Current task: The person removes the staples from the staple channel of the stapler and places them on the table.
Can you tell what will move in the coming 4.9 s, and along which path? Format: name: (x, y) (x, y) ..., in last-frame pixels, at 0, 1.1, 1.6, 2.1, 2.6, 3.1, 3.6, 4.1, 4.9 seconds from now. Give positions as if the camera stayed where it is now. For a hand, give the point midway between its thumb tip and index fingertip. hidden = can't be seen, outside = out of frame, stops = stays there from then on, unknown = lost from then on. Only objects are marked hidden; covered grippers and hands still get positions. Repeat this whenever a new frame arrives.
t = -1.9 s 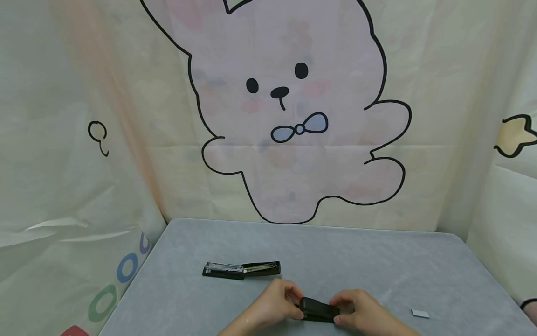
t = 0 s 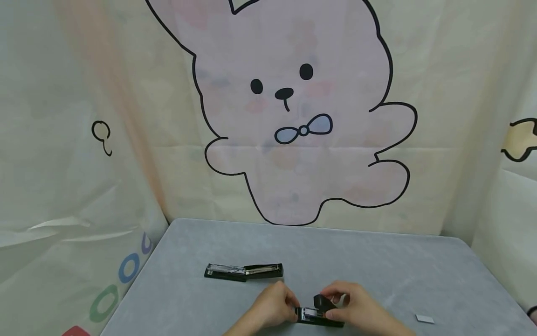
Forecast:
black stapler with orange pusher: (320, 314) (329, 314) (335, 321) (332, 321) (316, 322) stops
right hand: (326, 308) (371, 311) (384, 321) (386, 319) (369, 309) (347, 316) (332, 322) (324, 323) (318, 316)

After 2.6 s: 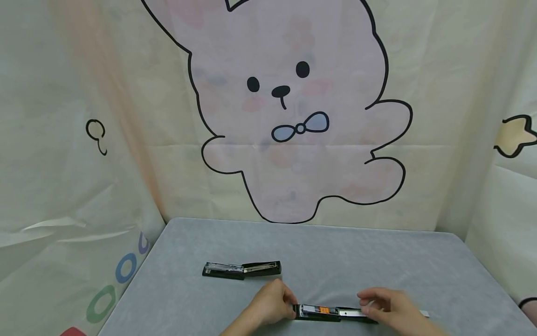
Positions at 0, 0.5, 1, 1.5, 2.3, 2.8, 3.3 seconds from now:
right hand: (366, 305) (344, 313) (330, 318) (322, 319) (316, 312) (313, 312) (323, 307)

